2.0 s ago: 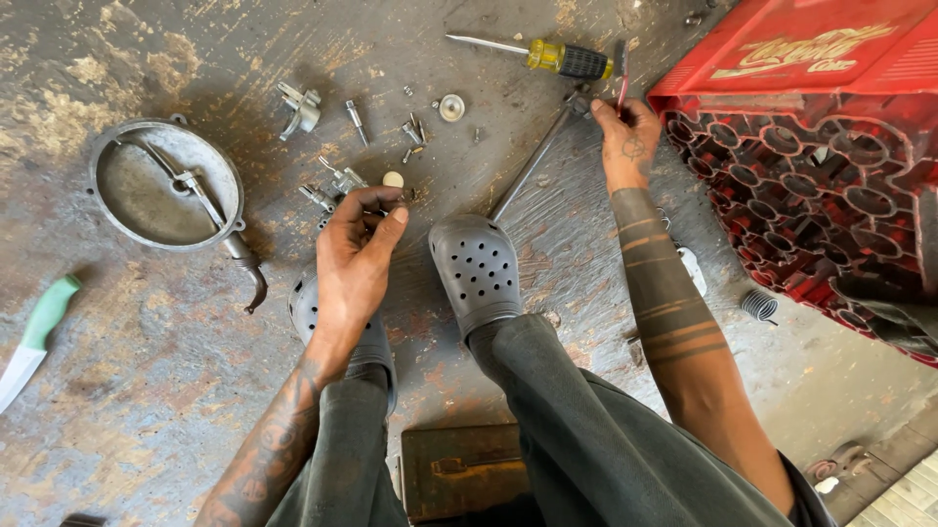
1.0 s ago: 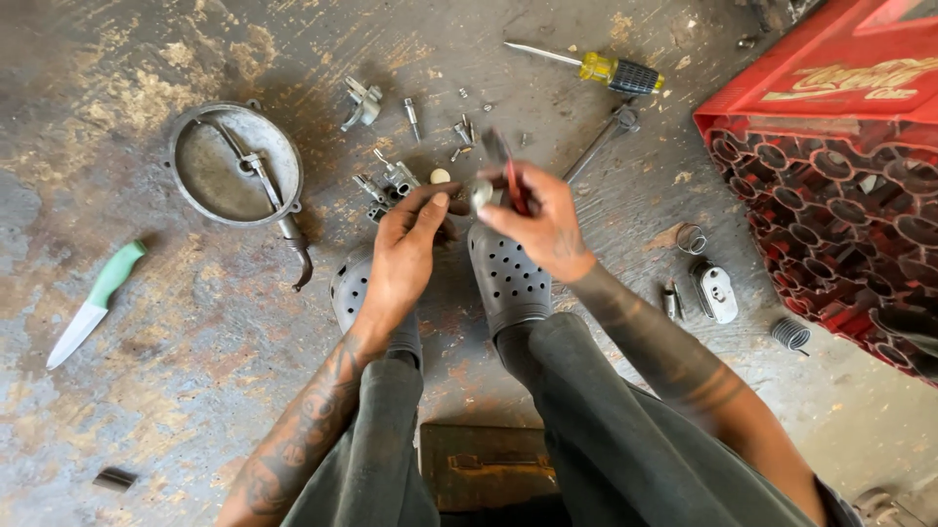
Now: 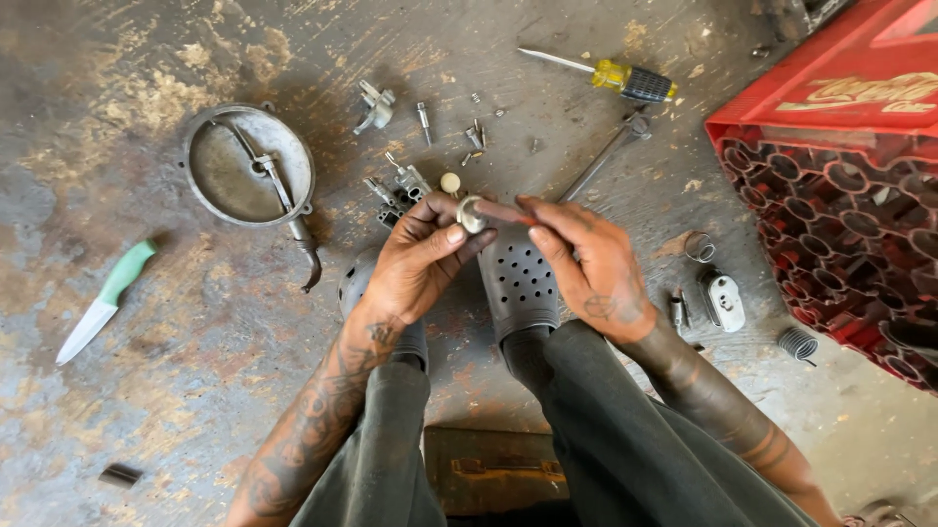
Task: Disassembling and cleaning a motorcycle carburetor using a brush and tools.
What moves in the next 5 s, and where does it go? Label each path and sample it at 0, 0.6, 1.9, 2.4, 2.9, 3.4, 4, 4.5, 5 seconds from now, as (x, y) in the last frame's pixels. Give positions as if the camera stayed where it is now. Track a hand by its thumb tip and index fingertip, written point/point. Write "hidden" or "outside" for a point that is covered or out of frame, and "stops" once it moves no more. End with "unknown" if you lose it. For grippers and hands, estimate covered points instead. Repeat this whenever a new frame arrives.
red-handled brush: (533, 222) (514, 241) (523, 208) (513, 237) (504, 249) (520, 240) (527, 223) (556, 212) (585, 254)
small round metal cap: (472, 214) (477, 220) (466, 226) (464, 229) (435, 213) (443, 225) (471, 237) (464, 235) (478, 241)
left hand: (458, 231)/(463, 209) (468, 243)/(465, 200) (461, 248)/(457, 205) (453, 248)/(454, 207) (432, 237)/(423, 191) (443, 249)/(436, 200) (470, 261)/(458, 212) (481, 262)/(465, 216) (490, 266)/(458, 208)
right hand: (540, 230)/(522, 203) (531, 250)/(509, 231) (537, 217)/(519, 199) (530, 246)/(509, 229) (526, 252)/(497, 231) (536, 242)/(517, 229) (540, 225)/(518, 209) (561, 221)/(546, 204) (570, 255)/(541, 225)

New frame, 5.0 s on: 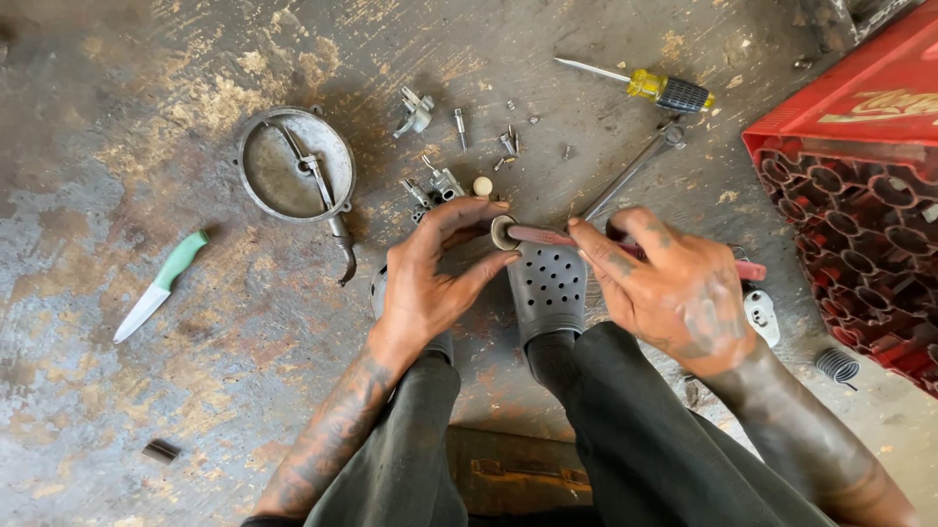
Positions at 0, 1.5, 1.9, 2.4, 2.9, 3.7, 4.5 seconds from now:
red-handled brush: (608, 249) (619, 252) (568, 240) (571, 254) (592, 242) (597, 287) (615, 254)
small round metal cap: (504, 233) (510, 248) (507, 244) (506, 241) (506, 242) (530, 270) (505, 250)
left hand: (515, 259)/(486, 201) (514, 279)/(502, 220) (508, 278)/(502, 228) (506, 271)/(503, 226) (503, 269)/(502, 223) (527, 305)/(530, 260) (496, 275)/(496, 222)
right hand: (593, 249)/(566, 220) (633, 262)/(618, 267) (590, 249)/(572, 228) (599, 269)/(569, 237) (607, 247)/(583, 225) (611, 300)/(602, 285) (619, 274)/(611, 262)

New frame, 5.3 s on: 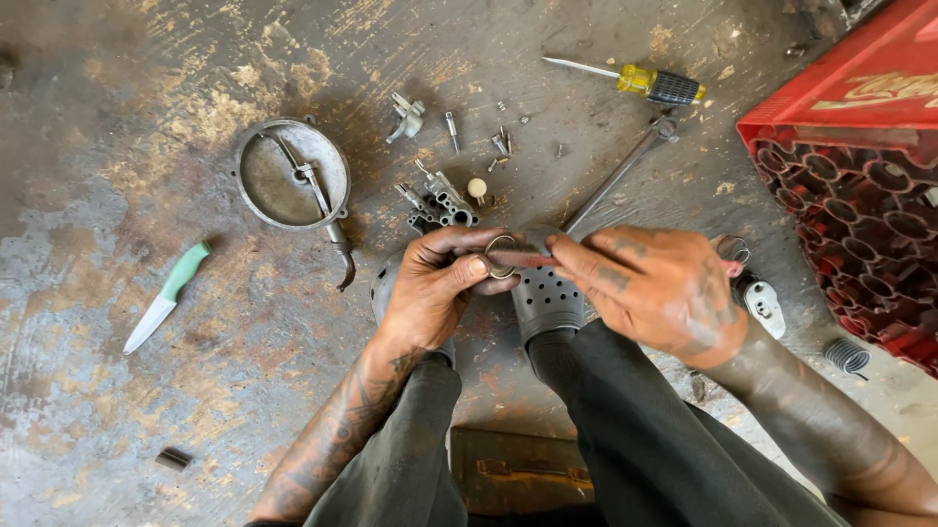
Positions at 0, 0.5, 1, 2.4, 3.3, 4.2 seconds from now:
red-handled brush: (557, 262) (551, 259) (568, 250) (548, 259) (545, 262) (628, 227)
small round metal cap: (501, 256) (489, 249) (496, 246) (500, 239) (495, 239) (529, 226)
left hand: (483, 265)/(495, 236) (491, 268)/(483, 222) (491, 265)/(483, 227) (482, 255)/(478, 253) (488, 261)/(478, 202) (506, 222)/(510, 224)
right hand: (568, 262)/(554, 240) (570, 271)/(546, 256) (583, 255)/(558, 229) (554, 264)/(539, 260) (548, 272)/(545, 261) (687, 143)/(690, 143)

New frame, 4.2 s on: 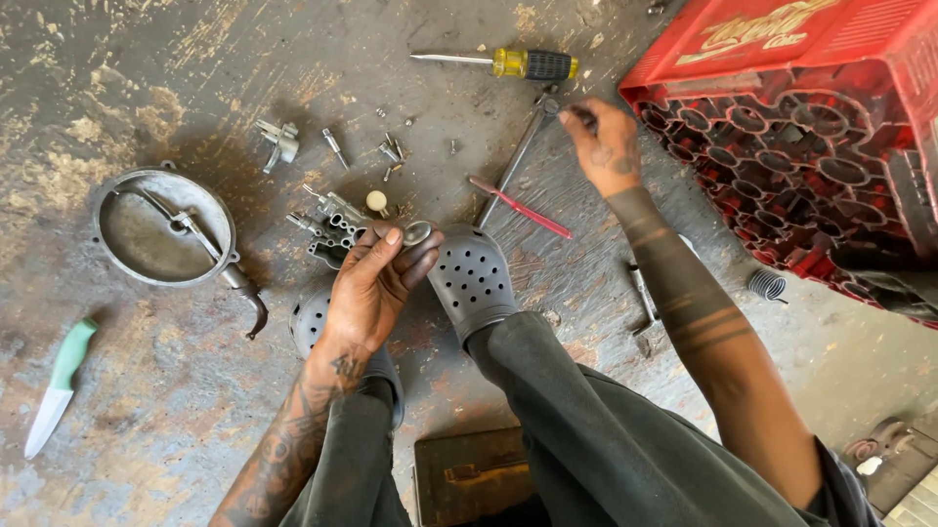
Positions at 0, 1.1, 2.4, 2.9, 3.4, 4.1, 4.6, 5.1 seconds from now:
small round metal cap: (416, 233) (405, 229) (419, 246) (416, 253) (415, 245) (426, 281) (453, 239) (462, 221)
small metal carburetor float cover: (280, 142) (280, 142) (280, 142) (280, 142) (280, 142) (280, 142) (308, 142) (277, 191)
left hand: (391, 234)/(397, 235) (379, 234)/(386, 230) (380, 264)/(400, 246) (374, 268)/(396, 263) (353, 260)/(356, 241) (407, 293)/(413, 286) (324, 160)/(308, 110) (281, 186)/(299, 146)
right hand: (562, 112)/(566, 111) (414, 233)/(423, 220) (440, 227)/(440, 245) (440, 232)/(436, 247) (427, 243)/(432, 241) (441, 279)/(448, 277) (469, 244)/(466, 241) (479, 224)/(474, 219)

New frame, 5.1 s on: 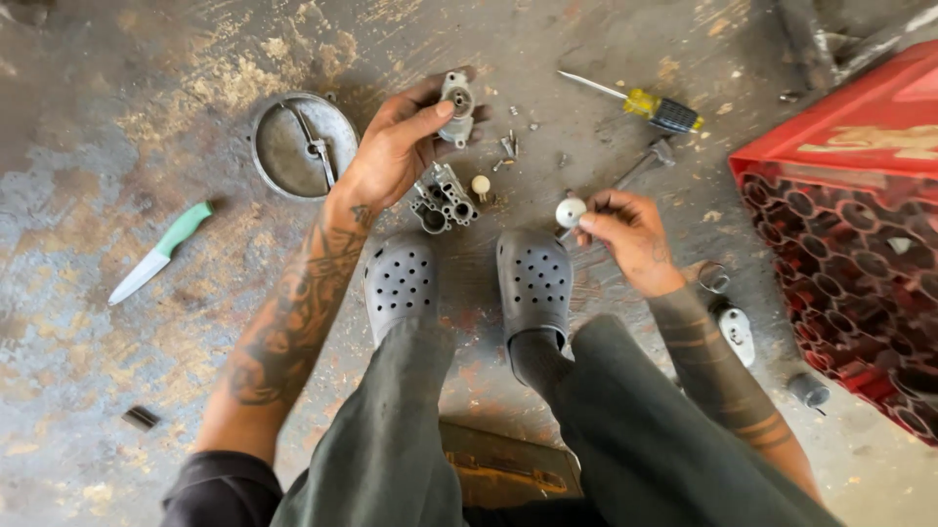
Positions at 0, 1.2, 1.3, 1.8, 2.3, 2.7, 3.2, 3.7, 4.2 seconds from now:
small round metal cap: (570, 212) (543, 210) (535, 232) (525, 263) (512, 253) (493, 247) (474, 161) (364, 156) (430, 170)
small metal carburetor float cover: (456, 108) (489, 213) (482, 218) (491, 246) (475, 238) (462, 235) (446, 156) (340, 146) (402, 159)
left hand: (445, 107)/(469, 78) (471, 212)/(508, 177) (466, 224)/(503, 181) (491, 275)/(518, 216) (508, 271)/(511, 210) (486, 251)/(489, 208) (461, 164)/(471, 125) (360, 163)/(355, 127) (430, 185)/(420, 138)
right hand: (587, 221)/(583, 215) (564, 213)/(556, 209) (554, 238)/(545, 237) (544, 266)/(538, 263) (525, 256)/(529, 261) (507, 254)/(530, 258) (495, 184)/(491, 138) (553, 188)/(554, 151) (596, 170)/(590, 156)

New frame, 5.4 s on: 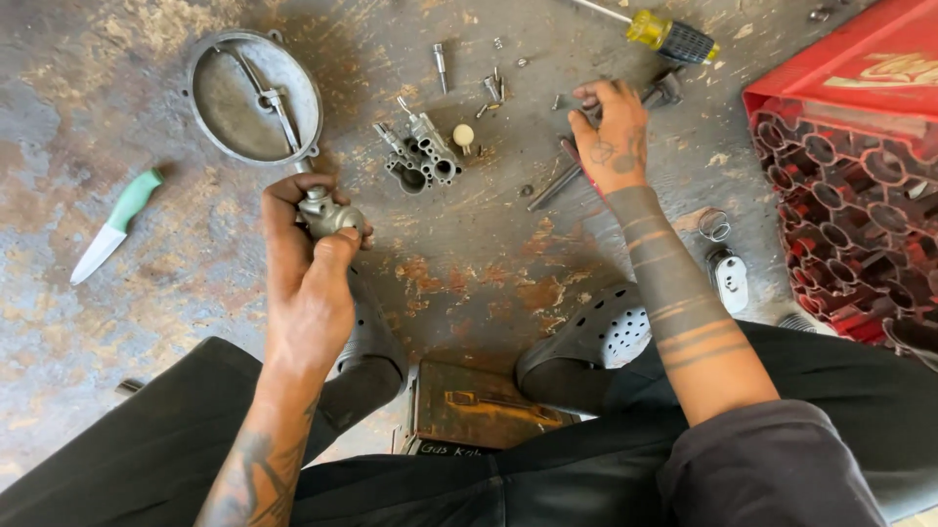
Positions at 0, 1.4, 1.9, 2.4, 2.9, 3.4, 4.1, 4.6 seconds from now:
small round metal cap: (347, 222) (402, 231) (409, 231) (411, 229) (417, 227) (419, 228) (427, 227) (422, 236)
small metal carburetor float cover: (325, 214) (383, 220) (388, 220) (389, 218) (396, 216) (397, 217) (405, 214) (404, 222)
left hand: (345, 239)/(332, 184) (404, 248)/(396, 184) (405, 250)/(400, 183) (412, 248)/(401, 182) (418, 249)/(410, 183) (421, 248)/(410, 183) (430, 249)/(420, 182) (418, 253)/(415, 188)
right hand: (578, 119)/(577, 98) (529, 126)/(530, 109) (515, 155)/(522, 137) (545, 139)/(555, 125) (556, 134)/(563, 121) (565, 112)/(571, 99) (629, 141)/(631, 130) (582, 112)/(598, 90)

